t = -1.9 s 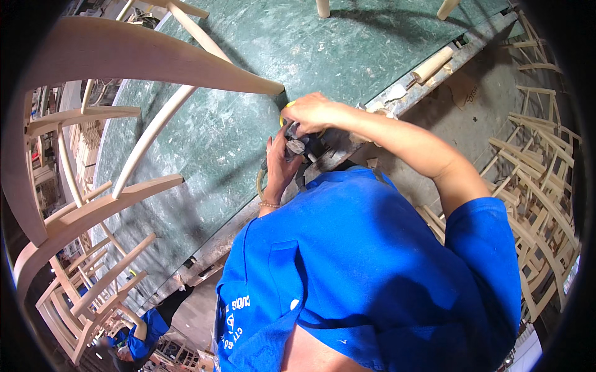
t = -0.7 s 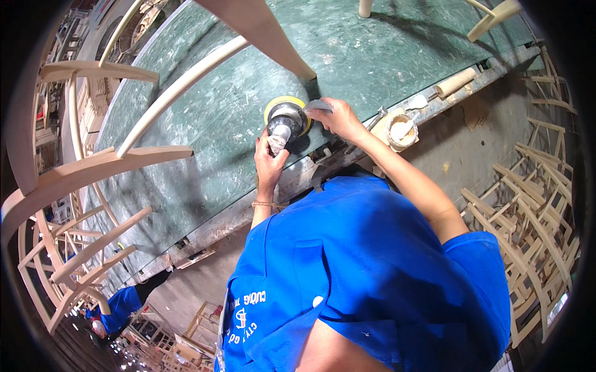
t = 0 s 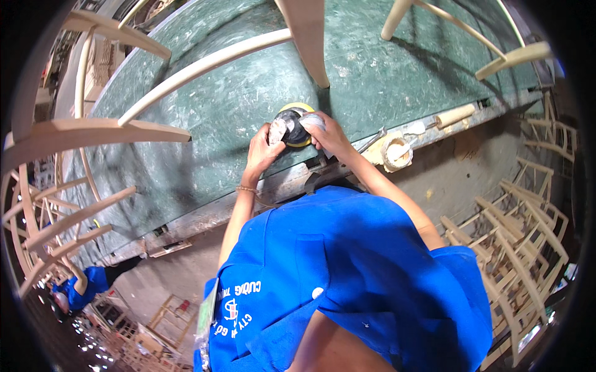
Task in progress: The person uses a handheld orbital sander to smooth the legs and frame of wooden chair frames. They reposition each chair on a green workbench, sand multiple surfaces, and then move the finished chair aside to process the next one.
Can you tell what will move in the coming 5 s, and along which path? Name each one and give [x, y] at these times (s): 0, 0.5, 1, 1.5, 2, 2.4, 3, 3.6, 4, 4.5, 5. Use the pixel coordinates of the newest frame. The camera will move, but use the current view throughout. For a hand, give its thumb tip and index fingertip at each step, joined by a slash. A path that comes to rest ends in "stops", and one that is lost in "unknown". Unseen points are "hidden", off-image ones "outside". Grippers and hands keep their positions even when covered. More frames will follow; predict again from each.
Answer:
orbital sander with yellow pad: [291, 126] [264, 119] [267, 131] [265, 126] [266, 125] [268, 123] [269, 122] [270, 121] [270, 120] [267, 122] [267, 127]
small gray sandpaper piece: [312, 121] [304, 122] [301, 125] [287, 145] [275, 163] hidden hidden hidden hidden hidden [327, 121]
left hand: [281, 144]/[276, 131] [252, 135]/[248, 106] [259, 155]/[247, 152] [321, 172]/[312, 149] [279, 166]/[280, 154] [265, 124]/[266, 113] [273, 128]/[274, 108] [271, 122]/[272, 112] [273, 133]/[273, 121] [269, 121]/[271, 127] [203, 141]/[207, 139]
right hand: [307, 126]/[307, 120] [303, 125]/[298, 120] [283, 127]/[290, 118] [274, 137]/[272, 102] [272, 135]/[283, 101] [280, 133]/[285, 102] [281, 133]/[288, 101] [279, 133]/[290, 102] [278, 131]/[288, 100] [278, 132]/[290, 102] [306, 119]/[323, 108]

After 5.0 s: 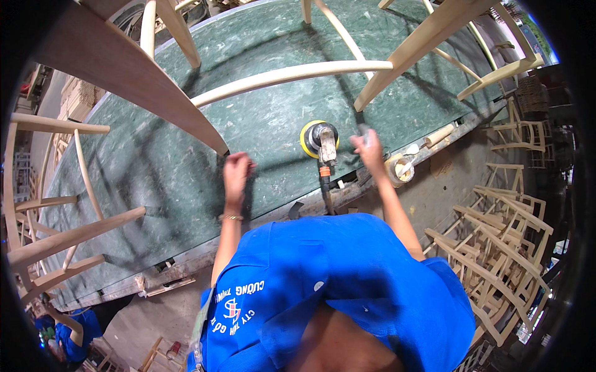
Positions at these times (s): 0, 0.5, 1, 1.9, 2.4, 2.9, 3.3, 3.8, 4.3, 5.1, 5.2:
wooden chair frame: [289, 72] [286, 70] [267, 28] outside outside outside outside outside outside outside outside
small gray sandpaper piece: [366, 139] [401, 72] [428, 37] [371, 122] [325, 134] [328, 130] [308, 34] outside outside outside outside
left hand: [246, 154]/[247, 152] [215, 117]/[199, 107] [168, 105]/[160, 104] [151, 54]/[147, 64] [151, 48]/[147, 57] [127, 55]/[148, 61] [146, 61]/[153, 69] [157, 50]/[147, 59] [154, 54]/[146, 61] [168, 57]/[157, 64] [165, 57]/[154, 64]
right hand: [351, 136]/[360, 128] [379, 61]/[388, 52] [410, 17]/[404, 25] [357, 118]/[372, 117] [319, 147]/[331, 121] [318, 142]/[335, 116] [288, 45]/[300, 2] [225, 10]/outside outside outside outside

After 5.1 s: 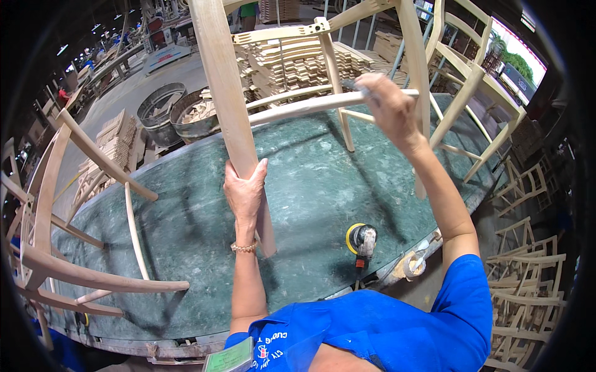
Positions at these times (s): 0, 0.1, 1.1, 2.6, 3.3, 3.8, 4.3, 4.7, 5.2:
wooden chair frame: [312, 93] [308, 92] [298, 77] [308, 91] [306, 77] [308, 92] [320, 88] [321, 111] [326, 111]
small gray sandpaper piece: [363, 91] [320, 112] [262, 97] [304, 111] [317, 106] [307, 229] hidden hidden hidden
left hand: [265, 161]/[248, 162] [262, 160]/[246, 161] [255, 147]/[239, 146] [261, 160]/[245, 157] [266, 162]/[248, 157] [273, 175]/[253, 172] [295, 212]/[273, 199] [273, 225]/[267, 218] [274, 175]/[271, 173]
right hand: [364, 88]/[358, 71] [323, 112]/[313, 94] [284, 109]/[264, 98] [310, 119]/[295, 103] [327, 119]/[321, 99] [293, 235]/[300, 211] [269, 249]/[275, 229] [324, 264]/[336, 247] [327, 274]/[344, 261]

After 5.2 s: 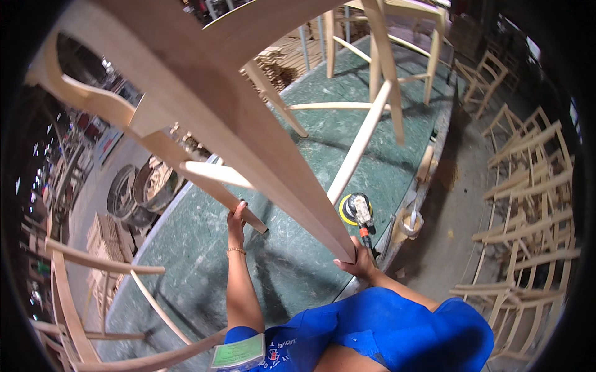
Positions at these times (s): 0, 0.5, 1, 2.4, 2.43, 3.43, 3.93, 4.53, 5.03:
orbital sander with yellow pad: [358, 211] [358, 211] [358, 211] [358, 211] [358, 211] [302, 137] [272, 114] [260, 90] [263, 108]
wooden chair frame: [251, 121] [262, 125] [252, 170] [232, 141] [233, 142] [233, 122] stops
left hand: [242, 201]/[240, 200] [231, 254]/[227, 256] [238, 301]/[223, 293] [226, 282]/[211, 271] [226, 283]/[210, 271] [231, 299]/[207, 290] [233, 305]/[206, 297] stops
right hand: [333, 261]/[342, 242] [358, 280]/[361, 260] [397, 188]/[386, 194] [385, 148]/[381, 140] [387, 146]/[379, 141] [307, 145]/[312, 120] [272, 127]/[270, 104] [255, 102]/[257, 77] [261, 120]/[259, 95]

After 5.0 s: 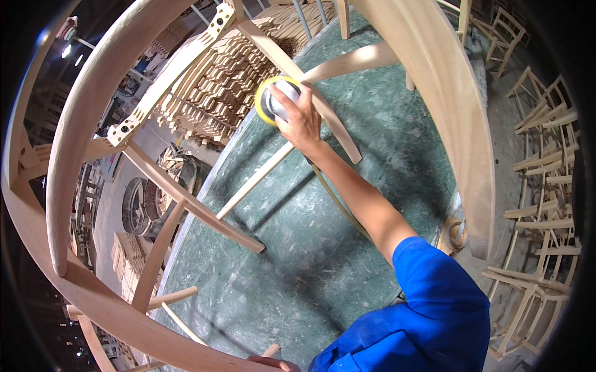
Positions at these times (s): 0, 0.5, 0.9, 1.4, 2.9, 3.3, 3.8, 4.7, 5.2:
orbital sander with yellow pad: [280, 101] [322, 104] [331, 146] hidden [156, 225] [183, 238] [197, 232] [310, 280] [316, 293]
wooden chair frame: [237, 130] [232, 136] [204, 189] [191, 188] [175, 211] [174, 212] [175, 212] [200, 220] [293, 232]
left hand: [285, 359]/[251, 346] [289, 363]/[248, 355] [291, 366]/[266, 350] [298, 361]/[273, 344] [320, 367]/[282, 341] [320, 367]/[283, 341] [321, 367]/[283, 340] [322, 357]/[291, 339] [345, 354]/[326, 339]
right hand: [280, 116]/[272, 84] [323, 111]/[329, 83] [332, 144]/[338, 115] [176, 186]/[144, 179] [172, 226]/[148, 233] [203, 233]/[172, 241] [222, 225]/[190, 231] [317, 280]/[306, 258] [300, 371]/[286, 314]

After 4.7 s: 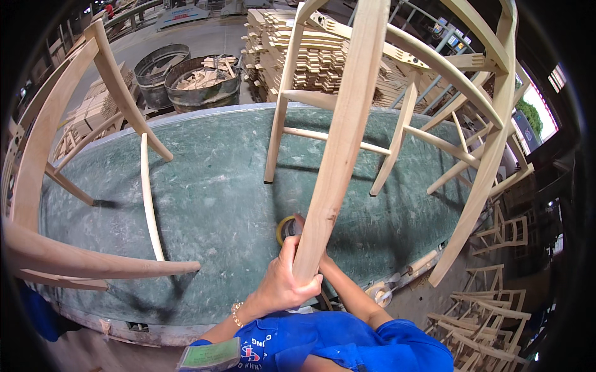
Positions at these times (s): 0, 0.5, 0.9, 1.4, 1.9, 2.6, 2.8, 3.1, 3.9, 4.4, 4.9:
orbital sander with yellow pad: [290, 231] [287, 243] stops
wooden chair frame: [382, 116] [382, 170] [385, 214] [400, 240] [381, 242] [337, 185] [338, 167] [339, 161] [382, 129] [402, 108] [384, 101]
small gray sandpaper piece: hidden [346, 247] hidden hidden hidden hidden [450, 251] [432, 267] stops
left hand: [316, 276]/[305, 242] [303, 301]/[297, 276] [318, 334]/[318, 310] [284, 191]/[270, 171] [273, 190]/[267, 180] [233, 197]/[226, 169] [253, 154]/[248, 145] [274, 119]/[264, 122] [261, 119]/[250, 114] [264, 114]/[254, 97] [268, 121]/[256, 103]
right hand: [289, 237]/[297, 214] [320, 266]/[345, 208] [310, 312]/[335, 268] [375, 344]/[391, 304] [390, 360]/[394, 319] [455, 240]/[442, 234] [443, 240]/[442, 238] [425, 254]/[434, 252] stops

